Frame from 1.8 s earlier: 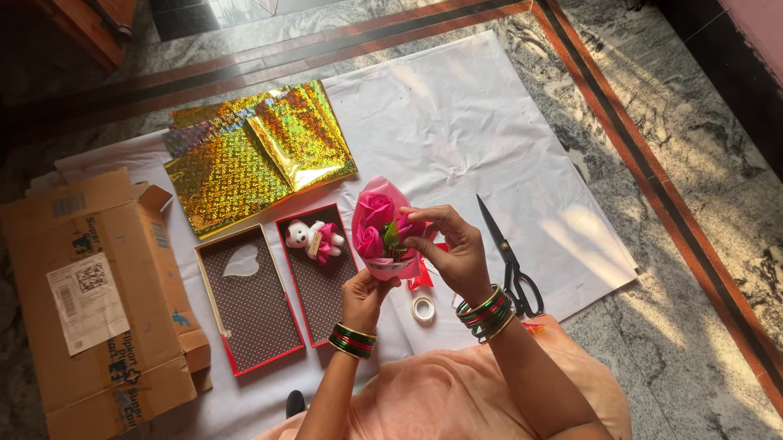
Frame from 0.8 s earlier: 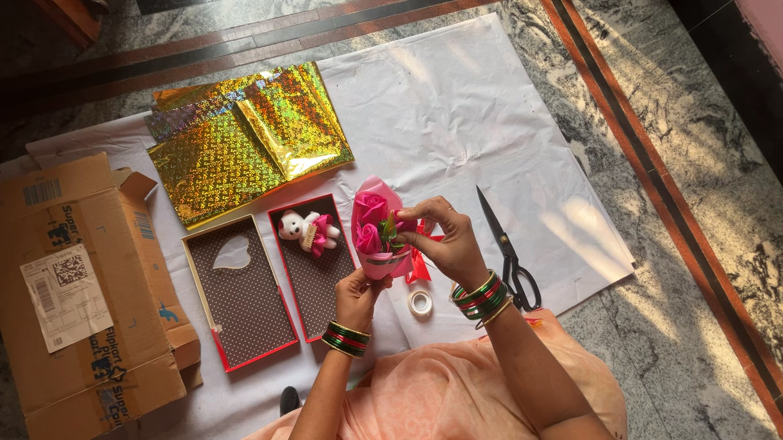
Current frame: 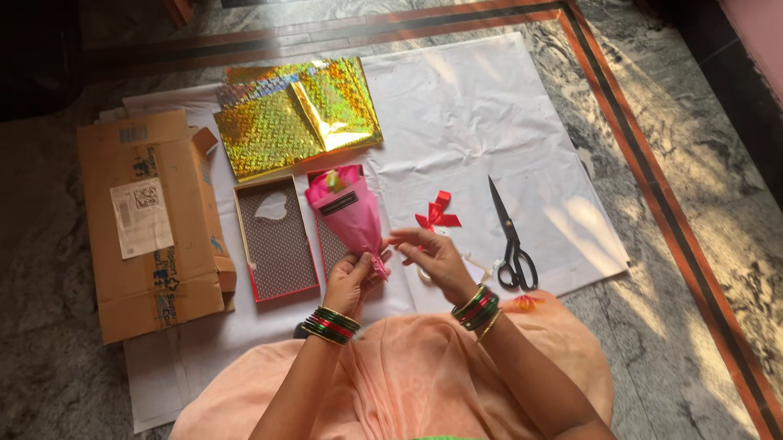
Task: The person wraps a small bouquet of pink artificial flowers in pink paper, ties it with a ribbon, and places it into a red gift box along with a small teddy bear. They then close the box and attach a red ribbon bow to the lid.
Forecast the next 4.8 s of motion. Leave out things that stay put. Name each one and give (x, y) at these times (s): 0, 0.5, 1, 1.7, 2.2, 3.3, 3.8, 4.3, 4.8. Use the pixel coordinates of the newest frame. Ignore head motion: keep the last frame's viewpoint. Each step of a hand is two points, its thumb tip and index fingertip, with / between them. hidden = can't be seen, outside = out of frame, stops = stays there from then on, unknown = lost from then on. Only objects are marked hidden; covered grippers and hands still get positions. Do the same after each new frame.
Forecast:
pink paper-wrapped flower bouquet: (350, 215) (345, 219) (338, 220) (339, 224) (348, 230) (338, 226) (342, 222) (353, 221) (354, 221)
left hand: (365, 254)/(376, 247) (371, 257)/(375, 253) (368, 255)/(370, 250) (368, 253)/(370, 255) (375, 257)/(376, 259) (372, 252)/(369, 249) (376, 256)/(370, 248) (384, 260)/(380, 253) (383, 260)/(381, 254)
right hand: (403, 249)/(392, 234) (381, 264)/(381, 251) (373, 259)/(373, 243) (382, 256)/(380, 249) (392, 241)/(392, 240) (395, 238)/(394, 228) (389, 256)/(389, 252) stops

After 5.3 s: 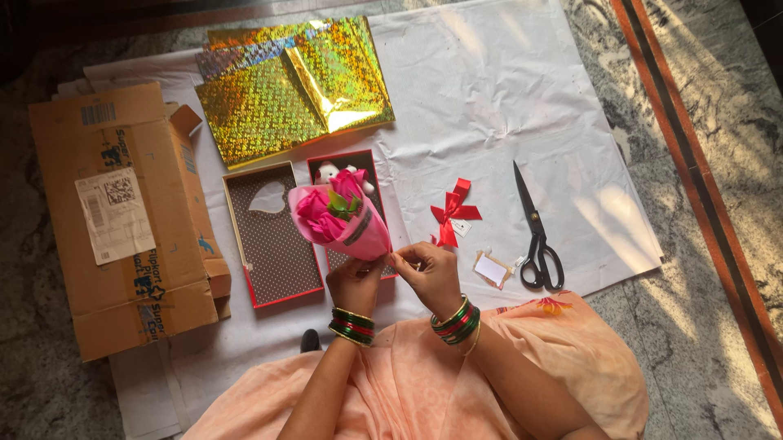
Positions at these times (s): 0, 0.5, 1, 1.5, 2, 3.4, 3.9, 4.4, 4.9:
pink paper-wrapped flower bouquet: (343, 219) (332, 235) (342, 218) (348, 219) (360, 218) (360, 225) (346, 230) (358, 221) (359, 223)
left hand: (386, 257)/(382, 252) (374, 253)/(372, 249) (388, 259)/(387, 254) (390, 260)/(383, 250) (389, 259)/(385, 250) (401, 266)/(400, 260) (395, 261)/(394, 259) (387, 260)/(384, 264) (390, 262)/(383, 269)
right hand: (394, 256)/(396, 256) (386, 267)/(384, 258) (390, 261)/(385, 272) (399, 258)/(394, 255) (399, 253)/(395, 257) (403, 249)/(406, 254) (399, 252)/(399, 256) stops

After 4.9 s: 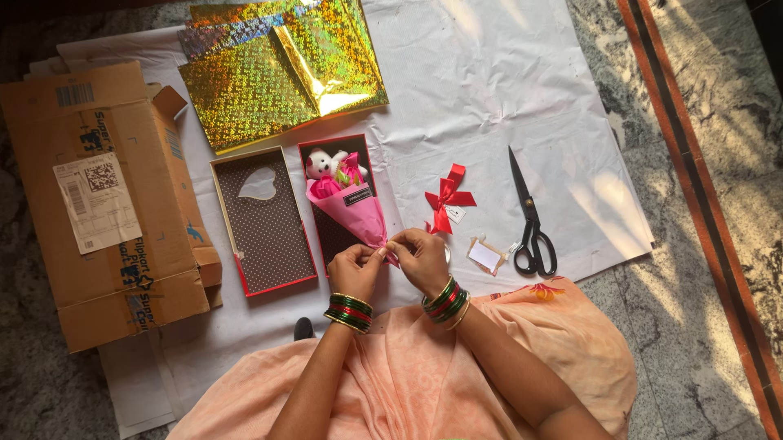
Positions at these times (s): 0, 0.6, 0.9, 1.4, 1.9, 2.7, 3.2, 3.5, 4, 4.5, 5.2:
pink paper-wrapped flower bouquet: (351, 208) (351, 210) (356, 211) (352, 213) (358, 214) (357, 210) (384, 199) (416, 201) (432, 205) (435, 211) (441, 219)
left hand: (383, 248)/(376, 255) (377, 250)/(380, 253) (379, 246)/(381, 250) (380, 245)/(381, 247) (382, 251)/(385, 258) (380, 251)/(376, 255) (398, 256)/(395, 257) (420, 247)/(415, 246) (406, 244)/(404, 246) (410, 252)/(397, 254) (423, 263)/(415, 264)
right hand: (391, 243)/(390, 242) (390, 260)/(386, 247) (393, 268)/(384, 256) (391, 266)/(389, 257) (398, 245)/(393, 247) (388, 252)/(389, 252) (405, 259)/(408, 253) (425, 250)/(426, 248) (431, 259)/(428, 254) (429, 254)/(428, 250) (444, 247)/(435, 241)

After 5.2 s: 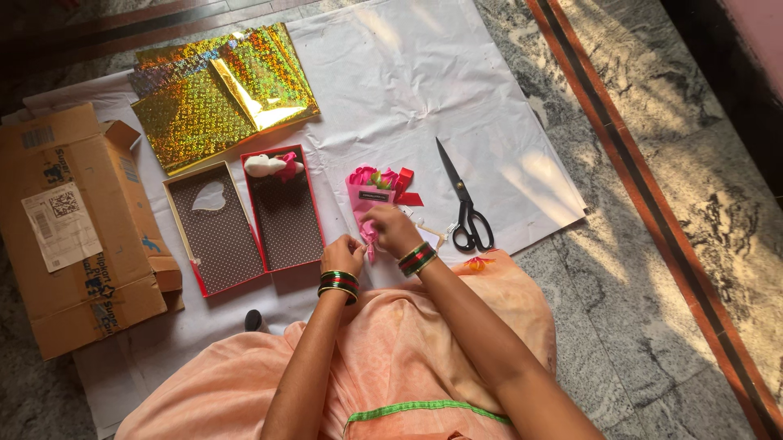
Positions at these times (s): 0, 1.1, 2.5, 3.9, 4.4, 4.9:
left hand: (364, 247)/(357, 248) (360, 237)/(362, 236) (370, 236)/(364, 237) (374, 240)/(372, 238) stops
right hand: (376, 227)/(366, 222) (370, 249)/(371, 244) (375, 240)/(374, 236) (381, 232)/(380, 234) (378, 237)/(379, 232) (376, 237)/(382, 236)

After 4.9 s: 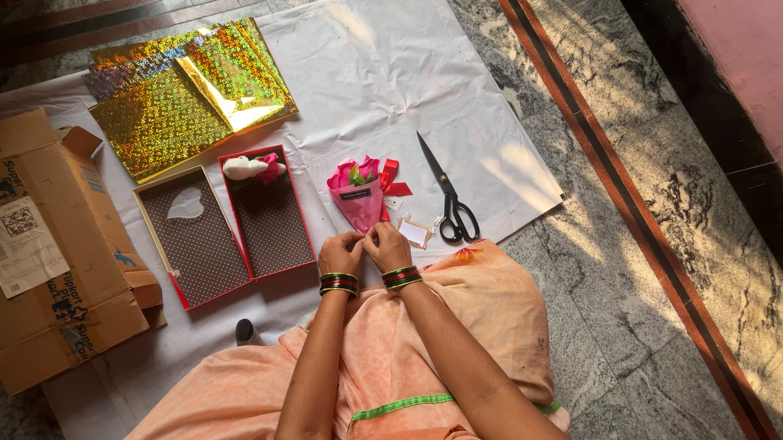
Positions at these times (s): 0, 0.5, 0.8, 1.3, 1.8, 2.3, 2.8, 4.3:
pink paper-wrapped flower bouquet: (357, 196) (361, 195) (361, 194) (361, 193) (364, 193) (361, 191) (365, 191) (319, 221)
left hand: (363, 240)/(360, 236) (364, 241)/(361, 239) (363, 237)/(361, 236) (364, 234)/(359, 234) (364, 236)/(362, 233) (366, 233)/(360, 233) (361, 226)/(358, 228) (340, 254)/(346, 255)
right hand: (366, 237)/(372, 236) (367, 232)/(371, 232) (369, 235)/(372, 232) (369, 237)/(368, 231) (369, 237)/(371, 235) (370, 239)/(374, 231) (371, 233)/(376, 232) (359, 282)/(354, 272)

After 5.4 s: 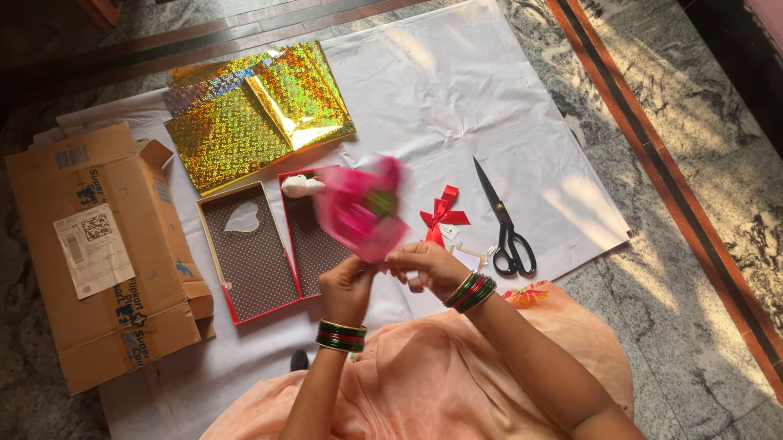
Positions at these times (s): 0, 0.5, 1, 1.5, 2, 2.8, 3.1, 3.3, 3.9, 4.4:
pink paper-wrapped flower bouquet: (362, 214) (341, 205) (356, 216) (328, 207) (332, 212) (326, 210) (327, 211) (330, 212) (334, 214) (342, 210)
right hand: (394, 258)/(392, 263) (382, 264)/(382, 255) (390, 257)/(388, 266) (381, 258)/(380, 250) (382, 258)/(381, 255) (384, 259)/(386, 255) (381, 261)/(378, 253) (386, 261)/(377, 258) stops

